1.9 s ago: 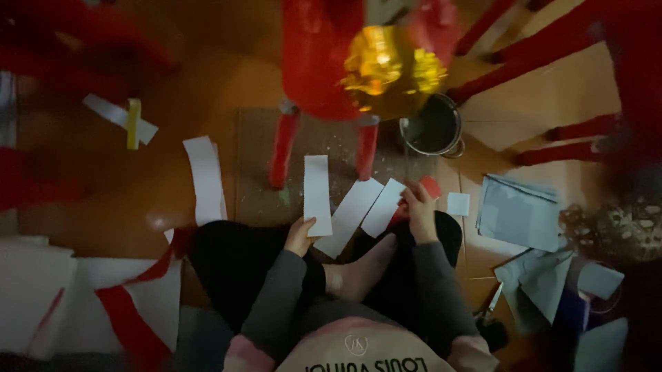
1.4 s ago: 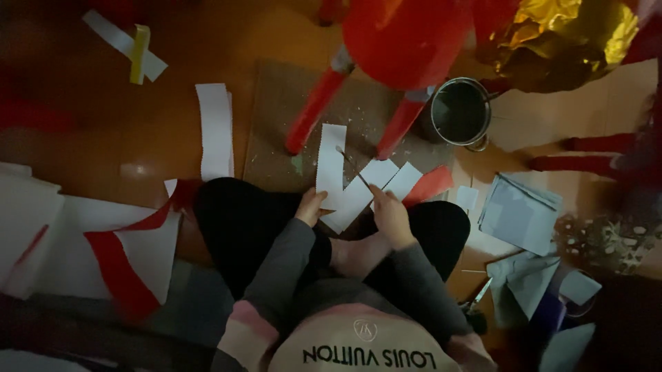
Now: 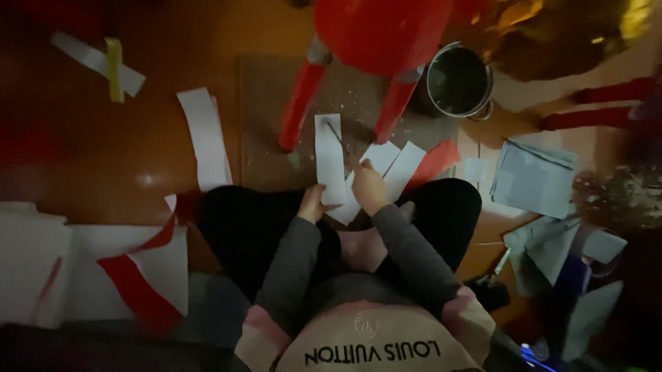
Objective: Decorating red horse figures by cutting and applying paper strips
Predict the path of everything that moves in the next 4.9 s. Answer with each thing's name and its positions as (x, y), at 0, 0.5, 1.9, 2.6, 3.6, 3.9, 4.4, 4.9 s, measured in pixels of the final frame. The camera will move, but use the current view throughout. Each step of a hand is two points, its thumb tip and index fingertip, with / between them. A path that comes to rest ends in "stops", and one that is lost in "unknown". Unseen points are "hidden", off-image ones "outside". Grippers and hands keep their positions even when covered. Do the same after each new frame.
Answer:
red paper strip with white back: (329, 159) (330, 157) (393, 199) hidden outside outside outside outside
thin glue brush: (342, 145) (341, 142) (511, 171) stops
left hand: (327, 182)/(321, 182) (323, 182)/(313, 177) (381, 182)/(388, 151) unknown
right hand: (359, 175)/(352, 158) (357, 177)/(348, 156) (430, 186)/(418, 178) unknown

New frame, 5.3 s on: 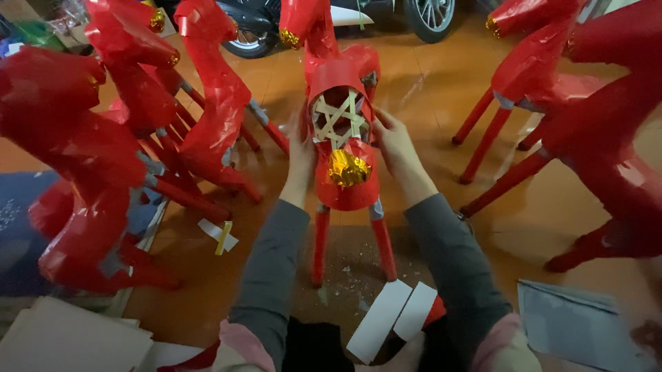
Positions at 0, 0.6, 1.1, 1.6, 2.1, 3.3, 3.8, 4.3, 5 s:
red paper strip with white back: (337, 75) (342, 79) (346, 79) (350, 81) stops
red paper horse with gold muzzle: (346, 176) (351, 175) (355, 176) (359, 179) (361, 179) (354, 175) (360, 178) (361, 179) (355, 180)
left hand: (311, 120)/(307, 100) (329, 128)/(317, 97) (325, 140)/(336, 123) (338, 231)/(328, 211) (338, 230)/(334, 215) (314, 110)/(327, 96) (322, 146)/(327, 133) (329, 161)/(321, 140) (335, 174)/(324, 157)
right hand: (371, 116)/(369, 107) (380, 116)/(372, 101) (343, 115)/(349, 110) (352, 111)/(357, 115) (355, 107)/(358, 110) (388, 103)/(375, 84) (382, 146)/(380, 132) (387, 172)/(384, 156) (386, 169)/(385, 152)

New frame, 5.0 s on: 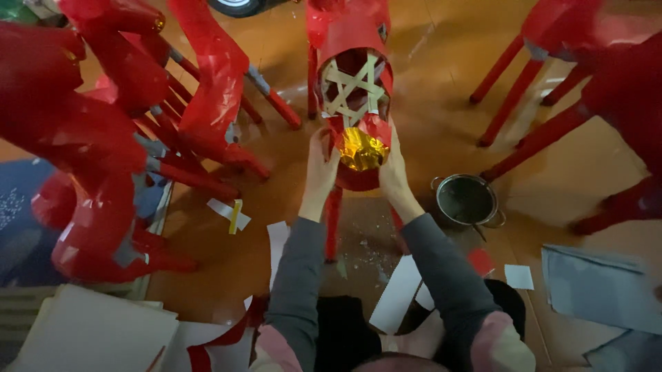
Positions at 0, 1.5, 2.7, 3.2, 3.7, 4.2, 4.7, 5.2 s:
red paper strip with white back: (396, 293) (396, 288) (365, 266) (356, 269) (357, 255) (359, 260) stops
thin glue brush: (478, 230) (473, 218) (379, 265) (357, 253) (375, 305) (399, 294) (358, 247) (384, 264)
left hand: (338, 144)/(325, 125) (378, 312)/(371, 302) (375, 290)/(366, 286) (366, 284)/(360, 290) (359, 275)/(354, 283) (360, 276)/(357, 283) (362, 285)/(360, 286) (360, 295)/(359, 283)
right hand: (393, 136)/(391, 116) (467, 233)/(465, 220) (404, 293)/(399, 283) (380, 276)/(377, 274) (406, 332)/(401, 325) (420, 321)/(415, 310) (380, 271)/(372, 260) (398, 283)/(389, 268)

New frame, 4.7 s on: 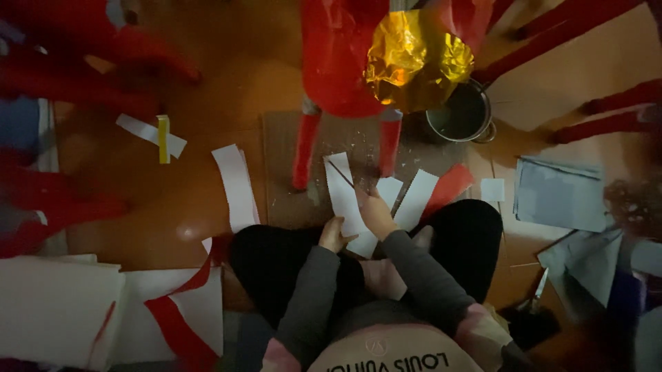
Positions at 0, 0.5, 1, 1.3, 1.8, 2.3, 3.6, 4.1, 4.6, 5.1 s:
red paper strip with white back: (343, 193) (345, 194) (343, 179) (349, 199) (374, 209) outside outside outside outside hidden
thin glue brush: (343, 176) (368, 191) (408, 192) (458, 149) (475, 165) stops
left hand: (344, 215)/(340, 213) (342, 225)/(340, 211) (339, 214)/(338, 209) (338, 200)/(334, 195) (364, 214)/(362, 184) outside outside outside outside (266, 145)/(260, 135)
right hand: (365, 201)/(357, 189) (382, 211)/(373, 194) (410, 211)/(409, 187) (460, 165)/(459, 159) (397, 201)/(392, 196) outside outside outside outside (427, 154)/(422, 142)

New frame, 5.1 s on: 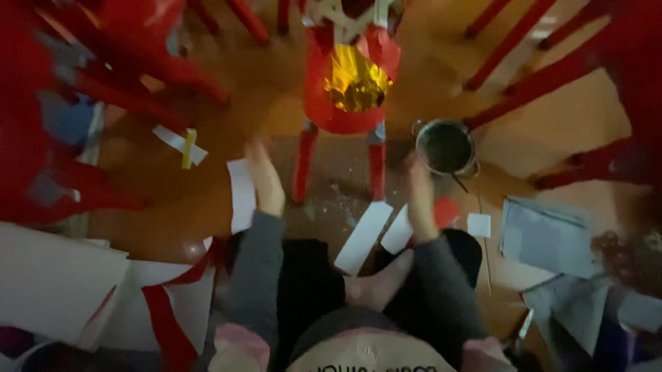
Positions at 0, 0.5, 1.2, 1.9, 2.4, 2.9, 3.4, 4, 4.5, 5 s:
red paper strip with white back: (364, 238) (364, 238) (358, 227) (324, 210) (336, 200) (355, 215) (356, 216) (356, 217) (359, 221) (361, 220)
thin glue brush: (458, 182) (458, 182) (432, 180) (389, 193) (359, 203) (369, 208) (380, 254) (403, 270) (363, 206) (354, 206)
left hand: (270, 148)/(266, 141) (344, 251)/(339, 243) (336, 238)/(336, 240) (324, 224)/(323, 220) (339, 213)/(339, 210) (362, 232)/(349, 232) (355, 236)/(348, 238) stops
right hand: (407, 161)/(405, 153) (422, 185)/(421, 182) (434, 192)/(430, 192) unknown

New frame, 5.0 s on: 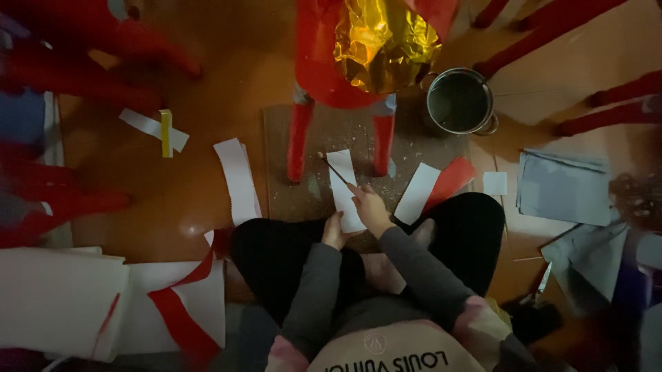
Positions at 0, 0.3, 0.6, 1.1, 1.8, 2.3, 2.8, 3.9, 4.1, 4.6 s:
red paper strip with white back: (345, 191) (346, 194) (351, 192) (354, 175) (365, 172) outside outside outside outside outside
thin glue brush: (339, 175) (371, 190) (384, 201) (459, 155) (530, 178) stops
red paper horse with gold muzzle: (348, 56) (348, 56) (348, 56) (348, 56) (348, 56) (348, 56) (348, 56) (344, 44) (344, 46) (343, 36)
left hand: (346, 206)/(338, 210) (346, 206)/(339, 210) (348, 213)/(345, 205) (342, 169)/(348, 166) (340, 167)/(334, 138) outside outside outside outside outside
right hand: (355, 200)/(347, 185) (377, 206)/(372, 189) (391, 221)/(386, 209) (468, 184)/(468, 174) (410, 168)/(401, 162) outside outside outside outside outside

